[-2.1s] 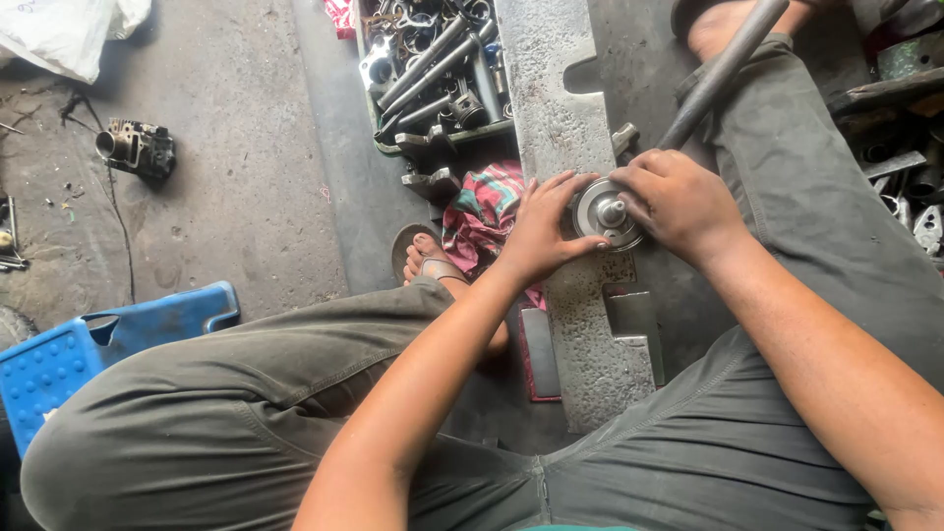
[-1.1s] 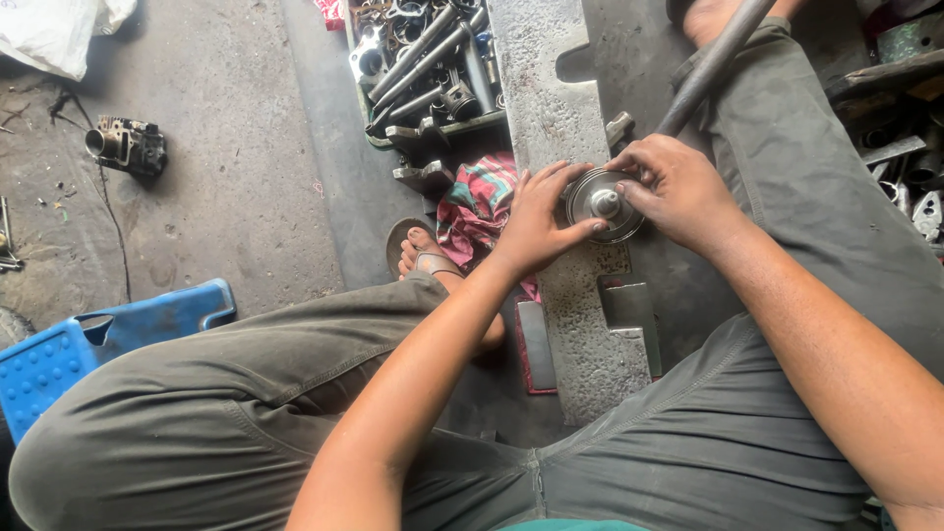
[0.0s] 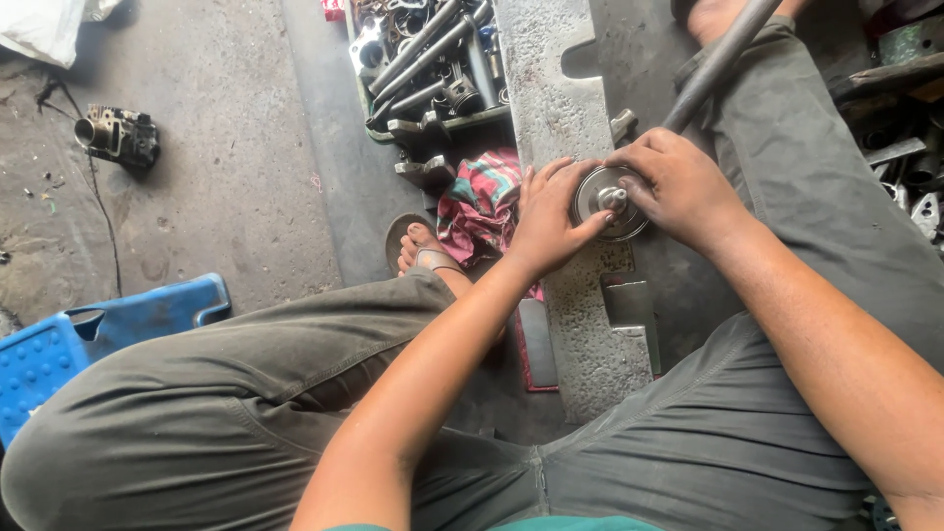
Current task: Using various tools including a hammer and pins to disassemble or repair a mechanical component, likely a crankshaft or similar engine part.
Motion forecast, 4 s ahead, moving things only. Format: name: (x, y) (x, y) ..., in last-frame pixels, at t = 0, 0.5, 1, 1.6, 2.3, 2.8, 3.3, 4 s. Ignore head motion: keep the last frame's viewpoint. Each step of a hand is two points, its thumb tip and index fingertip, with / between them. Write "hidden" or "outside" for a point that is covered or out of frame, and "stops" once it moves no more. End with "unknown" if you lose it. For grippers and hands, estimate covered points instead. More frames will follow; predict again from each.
right hand: (625, 187)/(611, 160) (622, 185)/(609, 161) (627, 185)/(618, 162) (629, 185)/(620, 162) (506, 43)/(505, 32) unknown

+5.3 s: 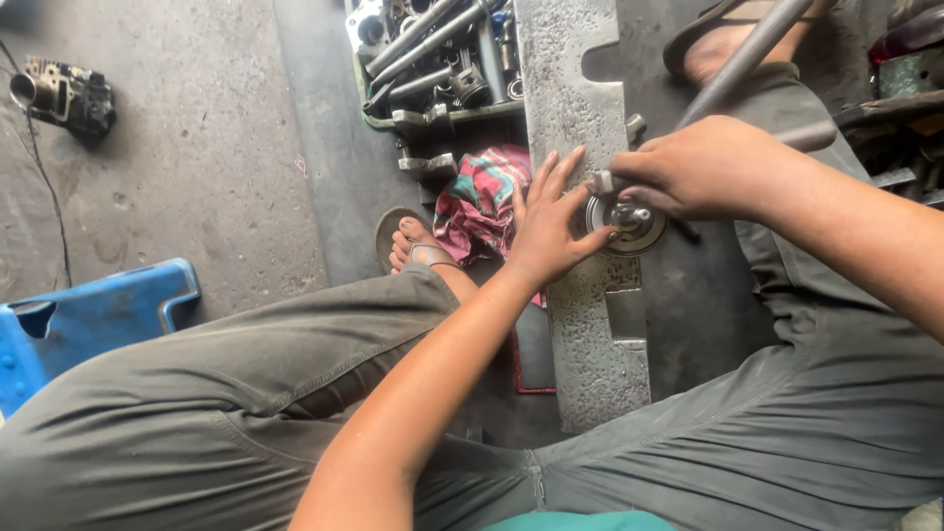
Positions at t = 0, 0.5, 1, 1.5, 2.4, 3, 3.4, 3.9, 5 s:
crankshaft with round bearing: (627, 218) (623, 213) (622, 213) (621, 211) (630, 212) (626, 196) (625, 207) (634, 201) (628, 200)
small hammer: (619, 181) (650, 146) (644, 167) (649, 140) (754, 197) (700, 214) (690, 206) (704, 203) (695, 148)
left hand: (612, 235)/(596, 188) (612, 236)/(602, 179) (609, 235)/(601, 181) (608, 233)/(601, 179) (613, 242)/(618, 160) (653, 228)/(606, 141) (650, 236)/(617, 165) (659, 232)/(627, 155) (653, 232)/(621, 155)
right hand: (628, 193)/(628, 167) (653, 172)/(646, 149) (654, 181)/(652, 158) (656, 168)/(666, 147) (744, 225)/(761, 192) (700, 249)/(714, 206) (690, 239)/(705, 199) (700, 238)/(719, 203) (699, 186)/(708, 145)

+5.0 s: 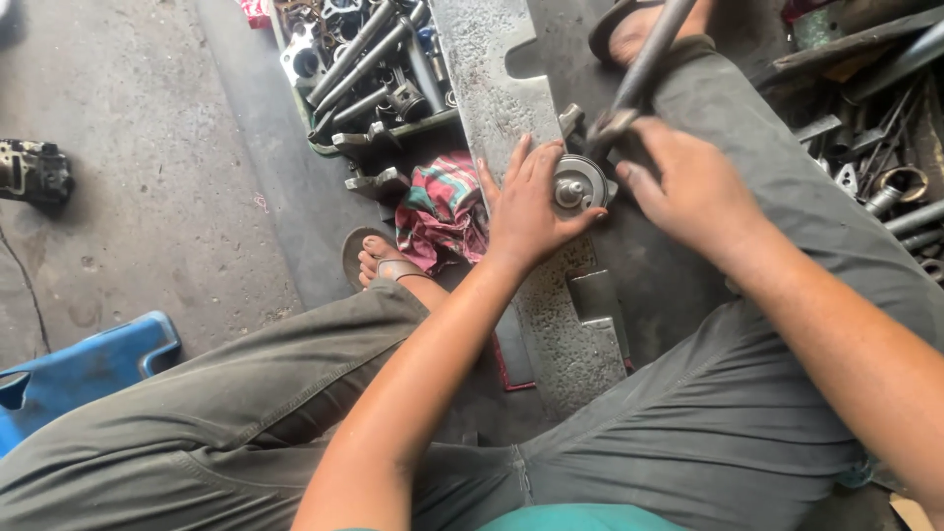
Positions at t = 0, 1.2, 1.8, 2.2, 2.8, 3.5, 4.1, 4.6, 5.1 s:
small hammer: (615, 130) (659, 121) (634, 197) (636, 190) (625, 192) (624, 173) (642, 115) (630, 175) (656, 179)
left hand: (602, 217)/(560, 147) (604, 216)/(557, 149) (600, 233)/(561, 147) (596, 235)/(567, 148) (595, 236)/(568, 150) stops
right hand: (625, 165)/(627, 124) (646, 161)/(659, 117) (638, 224)/(646, 191) (642, 224)/(656, 189) (637, 220)/(650, 196) (635, 204)/(650, 167) (630, 170)/(644, 130) (639, 212)/(654, 180) (643, 215)/(658, 187)

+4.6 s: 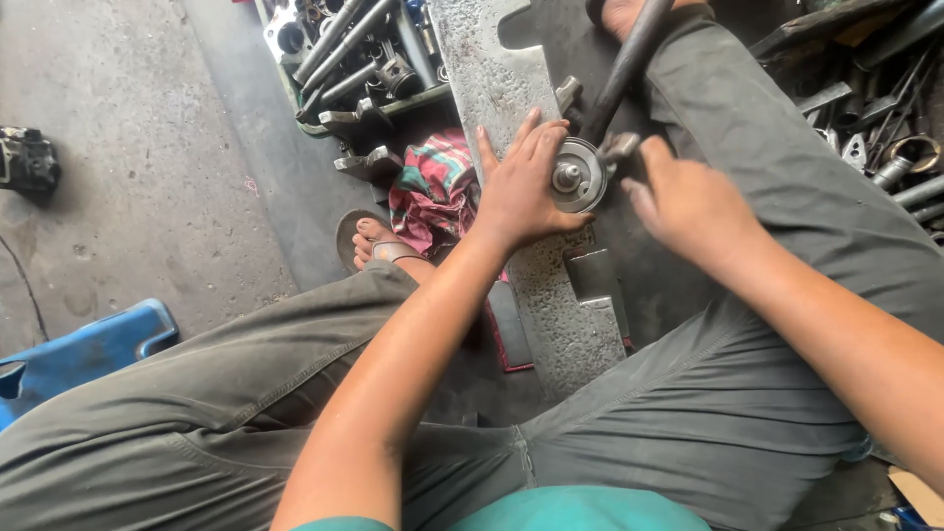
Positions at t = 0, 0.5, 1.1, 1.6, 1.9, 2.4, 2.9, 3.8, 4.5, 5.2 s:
small hammer: (622, 150) (647, 152) (616, 184) (608, 195) (691, 136) (640, 150) (607, 198) (594, 207) (650, 136) (588, 135)
left hand: (589, 221)/(563, 132) (591, 221)/(564, 134) (588, 220)/(561, 130) (596, 221)/(564, 124) (563, 226)/(590, 119) (563, 228)/(563, 133) (561, 219)/(554, 133) (551, 213)/(538, 148) (571, 226)/(551, 120) (580, 216)/(550, 132)
right hand: (632, 188)/(647, 155) (634, 190)/(649, 161) (620, 219)/(640, 192) (628, 225)/(642, 195) (672, 179)/(694, 132) (645, 191)/(658, 148) (621, 223)/(632, 195) (604, 235)/(616, 206) (644, 171)/(651, 128) (605, 168)/(617, 136)

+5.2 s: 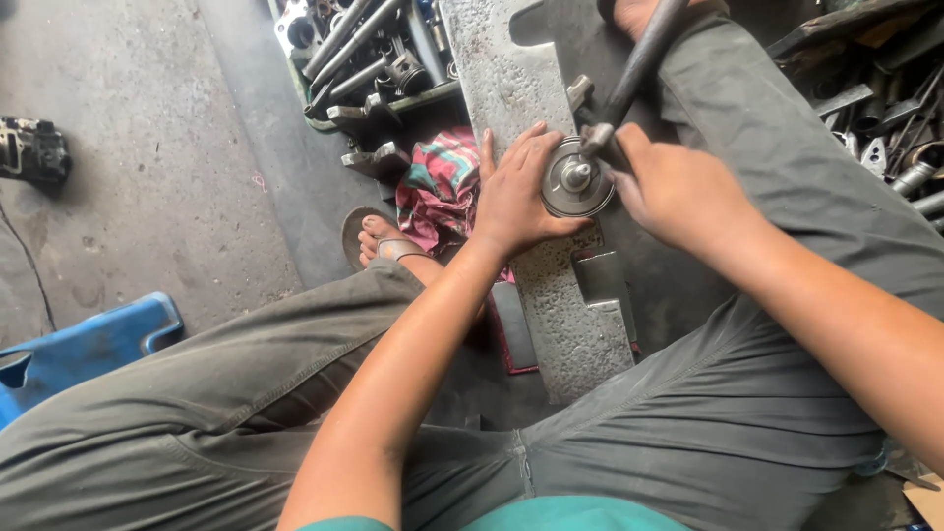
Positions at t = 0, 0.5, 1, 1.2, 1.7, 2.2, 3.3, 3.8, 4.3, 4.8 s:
crankshaft with round bearing: (577, 177) (578, 176) (577, 176) (577, 175) (576, 176) (580, 184) (630, 185) stops
small hammer: (599, 143) (617, 155) (636, 147) (626, 157) (683, 129) (624, 240) hidden hidden hidden hidden
left hand: (589, 224)/(560, 138) (590, 225)/(559, 139) (589, 221)/(557, 133) (588, 222)/(555, 136) (588, 221)/(555, 133) (542, 224)/(558, 153) outside outside (854, 155)/(835, 97) (942, 159)/(915, 155)
right hand: (616, 177)/(628, 144) (631, 178)/(646, 144) (636, 185)/(659, 155) (628, 201)/(646, 169) (673, 171)/(697, 130) (640, 241)/(635, 209) outside (911, 301)/outside (905, 296)/(919, 277) (904, 302)/(902, 296)

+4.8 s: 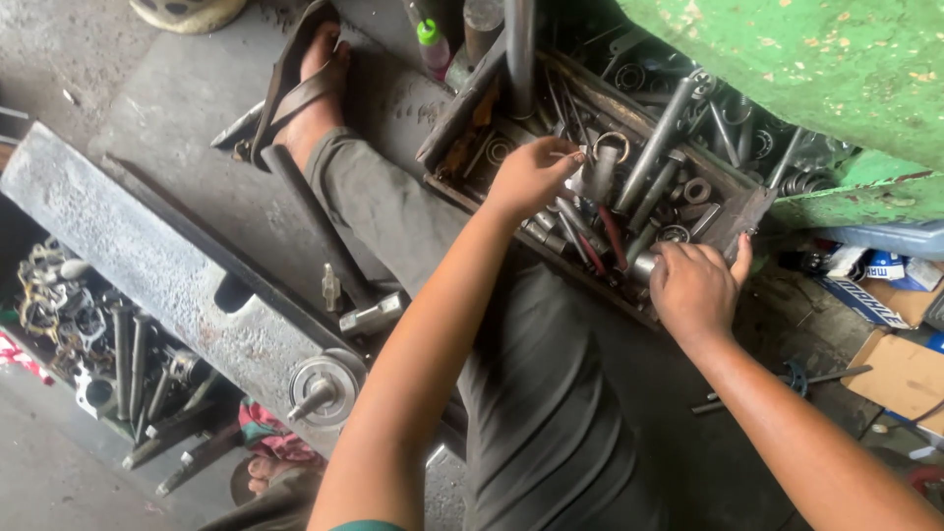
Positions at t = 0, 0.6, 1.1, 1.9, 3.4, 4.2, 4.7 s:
crankshaft with round bearing: (323, 391) (323, 391) (323, 391) (323, 391) (358, 358) (353, 364) (353, 365)
left hand: (576, 157)/(573, 150) (584, 133)/(580, 74) (574, 126)/(552, 84) (393, 245)/(366, 203) (390, 384)/(335, 322) (396, 380)/(317, 342) (394, 381)/(318, 342)
right hand: (662, 259)/(661, 251) (614, 27)/(604, 14) (620, 7)/(612, 6) unknown

